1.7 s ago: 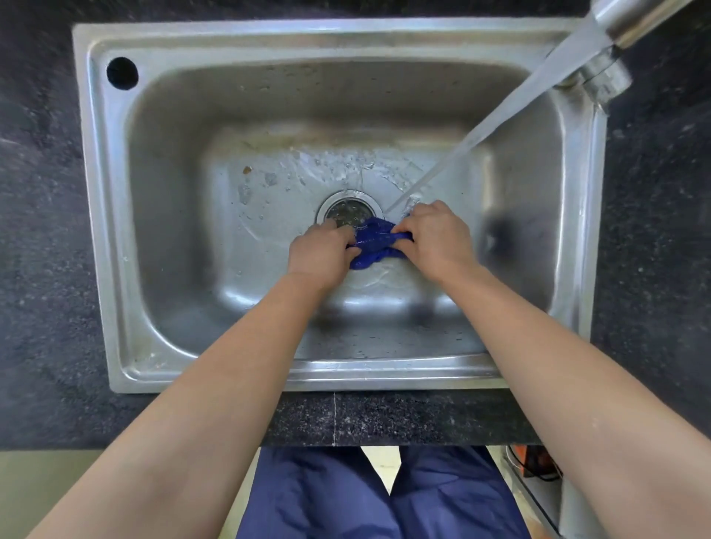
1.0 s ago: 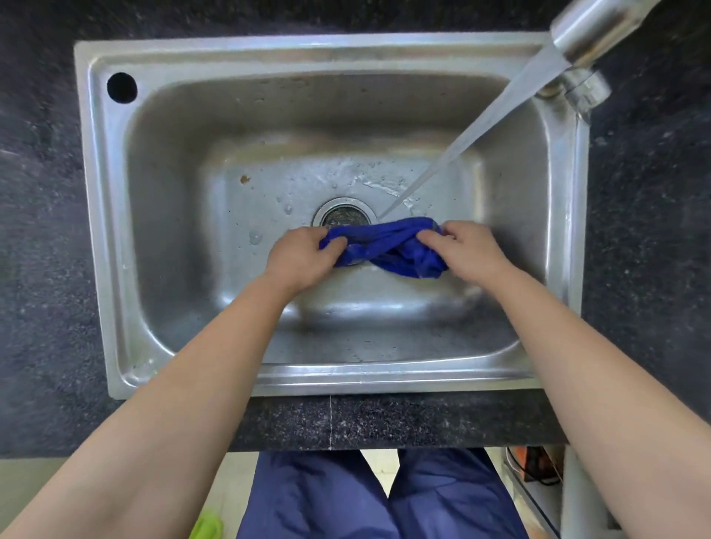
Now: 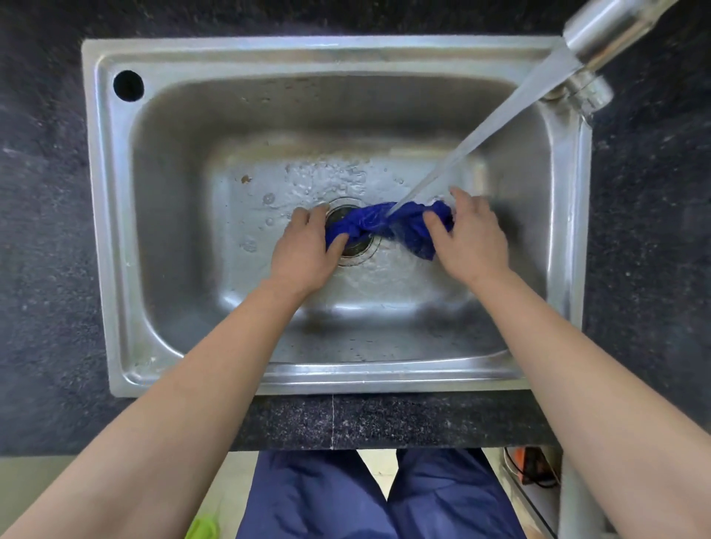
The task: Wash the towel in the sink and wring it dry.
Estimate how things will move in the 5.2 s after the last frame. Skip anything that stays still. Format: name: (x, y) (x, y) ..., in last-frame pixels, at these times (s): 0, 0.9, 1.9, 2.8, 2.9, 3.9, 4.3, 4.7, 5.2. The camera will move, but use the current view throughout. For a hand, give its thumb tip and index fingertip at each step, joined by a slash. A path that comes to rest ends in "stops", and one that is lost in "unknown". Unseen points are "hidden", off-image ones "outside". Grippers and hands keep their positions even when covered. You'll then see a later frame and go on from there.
blue towel: (389, 223) (392, 211) (381, 232) (390, 227) (391, 230) (382, 222) (381, 252) stops
metal faucet handle: (592, 99) (592, 99) (592, 99) (592, 99) (592, 99) (592, 99) (592, 99) (593, 97) (624, 88)
left hand: (344, 234)/(330, 216) (337, 245)/(327, 215) (319, 272)/(318, 232) (374, 234)/(375, 186) (372, 226)/(375, 196) (366, 229)/(373, 214) (368, 269)/(346, 220) (346, 297)/(333, 243) (347, 289)/(333, 245)
right hand: (429, 210)/(447, 197) (383, 238)/(409, 183) (397, 232)/(381, 210) (409, 246)/(401, 206) (411, 237)/(403, 210) (390, 230)/(390, 214) (432, 239)/(442, 200) (540, 125)/(613, 77) (607, 63)/(637, 53)

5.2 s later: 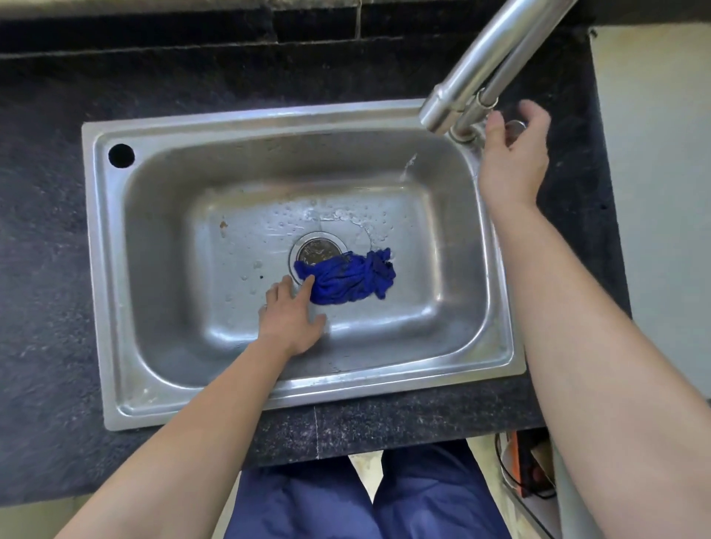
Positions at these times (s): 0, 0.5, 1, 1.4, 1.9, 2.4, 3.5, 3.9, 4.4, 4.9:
blue towel: (348, 278) (345, 286) (334, 256) (219, 227) (224, 236) (261, 275) (296, 314) (254, 315) (249, 277) (253, 251)
left hand: (323, 312)/(307, 274) (314, 299)/(310, 282) (289, 239)/(298, 227) (175, 188)/(224, 145) (183, 157)/(147, 157) (211, 175)/(95, 188) (276, 236)/(286, 274) (232, 211)/(230, 250) (231, 216)/(218, 178) (168, 246)/(208, 158)
right hand: (496, 114)/(519, 105) (369, 287)/(376, 274) (385, 273)/(379, 259) (286, 244)/(268, 156) (317, 120)/(306, 137) (278, 159)/(280, 197) (371, 205)/(342, 186) (320, 228)/(302, 198) (298, 249)/(314, 203) (332, 277)/(323, 279)

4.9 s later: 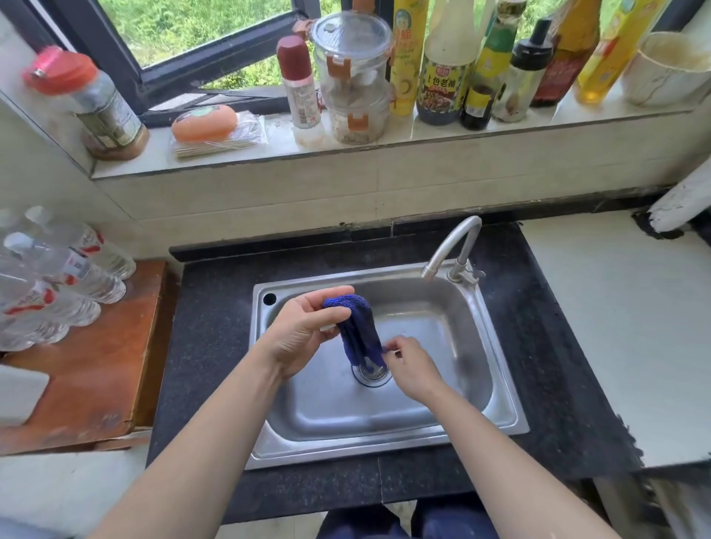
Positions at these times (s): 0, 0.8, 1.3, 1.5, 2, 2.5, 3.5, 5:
blue towel: (358, 328) (372, 362) (386, 387) (377, 399) (380, 394) (386, 382) (376, 388) (358, 346)
left hand: (349, 314)/(354, 292) (321, 335)/(324, 335) (343, 388)/(346, 382) (360, 421)/(358, 437) (374, 397)/(380, 394) (343, 370)/(354, 383) (356, 382)/(359, 370) (356, 338)/(350, 352)
right hand: (387, 353)/(383, 353) (437, 349)/(433, 354) (432, 381)/(424, 366) (430, 408)/(415, 402) (397, 418)/(388, 390) (409, 386)/(399, 381) (392, 402)/(405, 389) (364, 388)/(380, 302)

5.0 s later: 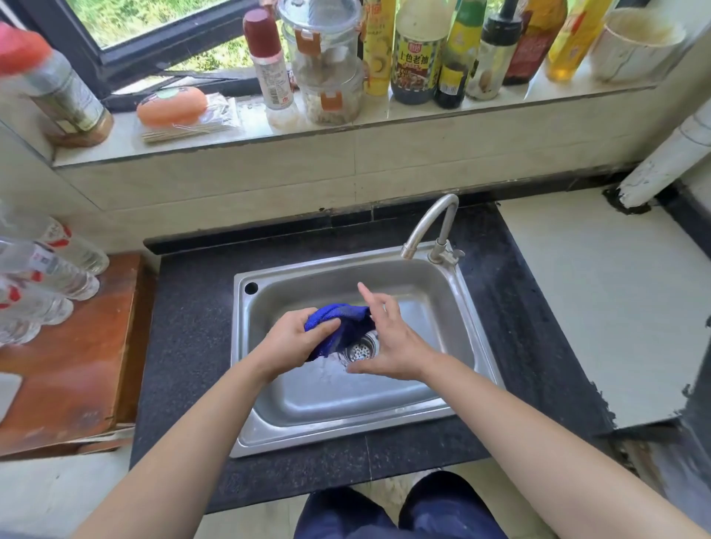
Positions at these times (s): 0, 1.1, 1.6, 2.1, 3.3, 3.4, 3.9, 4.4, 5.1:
blue towel: (340, 327) (353, 313) (361, 327) (353, 328) (343, 307) (346, 304) (345, 319) (349, 322) (367, 319)
left hand: (338, 319)/(332, 334) (336, 296)/(319, 319) (353, 333)/(351, 326) (349, 331)/(357, 328) (321, 277)/(347, 305) (323, 278)/(341, 308) (307, 282)/(314, 305) (330, 298)/(330, 306) (356, 309)/(355, 306)
right hand: (347, 369)/(361, 283) (359, 322)/(375, 321) (386, 329)/(368, 296) (373, 331)/(364, 288) (340, 295)/(370, 302) (348, 298)/(370, 305) (334, 294)/(341, 315) (355, 307)/(371, 316) (377, 291)/(353, 309)

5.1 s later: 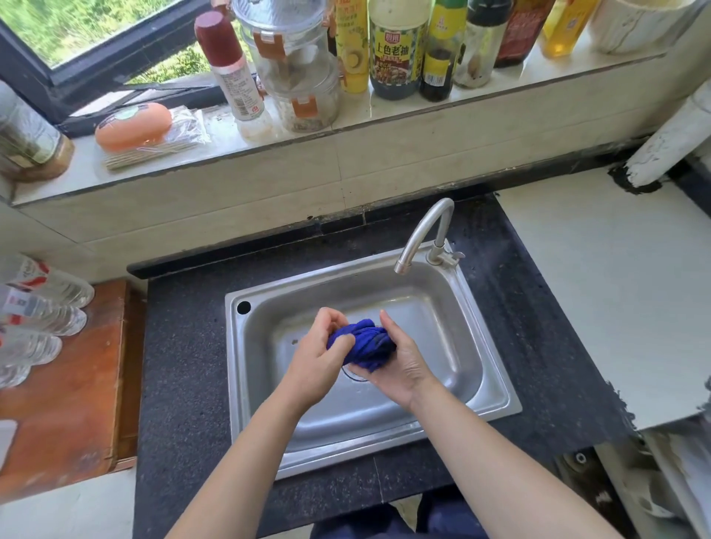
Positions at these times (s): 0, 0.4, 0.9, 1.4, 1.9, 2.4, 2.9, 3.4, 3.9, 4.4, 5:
blue towel: (363, 343) (357, 340) (354, 347) (364, 340) (355, 346) (329, 338) (332, 353) (340, 351) (335, 343) (329, 341) (323, 354)
left hand: (350, 337)/(349, 334) (346, 347)/(347, 340) (361, 364)/(362, 366) (362, 353)/(350, 352) (348, 363)/(340, 351) (321, 344)/(329, 350) (331, 371)/(318, 369) (324, 340)/(318, 327) (326, 354)/(313, 339) (320, 364)/(321, 348) (310, 363)/(299, 347)
right hand: (372, 311)/(349, 330) (359, 319)/(359, 296) (346, 317)/(348, 303) (369, 283)/(374, 306) (354, 301)/(356, 321) (341, 359)/(343, 293) (349, 349)/(351, 340) (325, 365)/(345, 369) (354, 356)/(352, 348) (359, 344)/(337, 311) (341, 366)/(345, 360)

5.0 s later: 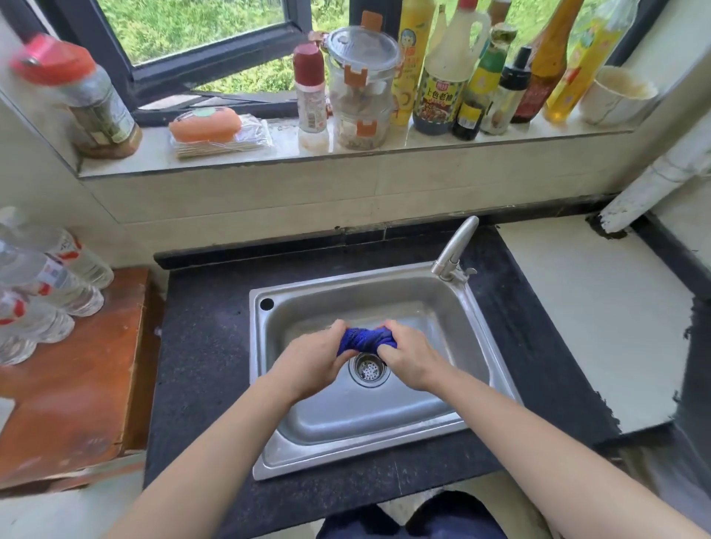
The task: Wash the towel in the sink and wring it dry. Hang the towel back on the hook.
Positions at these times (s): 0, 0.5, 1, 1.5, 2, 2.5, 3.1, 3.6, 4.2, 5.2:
blue towel: (366, 339) (377, 331) (394, 322) (377, 311) (372, 322) (370, 282) (357, 278) (393, 359) outside hidden
left hand: (355, 345)/(342, 332) (364, 323)/(345, 332) (388, 327)/(371, 323) (352, 285)/(348, 317) (366, 296)/(350, 317) (356, 287)/(338, 246) (338, 250)/(342, 254) (372, 298)/(353, 301) outside unknown
right hand: (385, 349)/(383, 347) (387, 344)/(384, 349) (413, 336)/(400, 313) (405, 323)/(402, 317) (390, 365)/(380, 327) (397, 271)/(393, 274) (414, 244)/(409, 243) (416, 328)/(390, 300) outside unknown

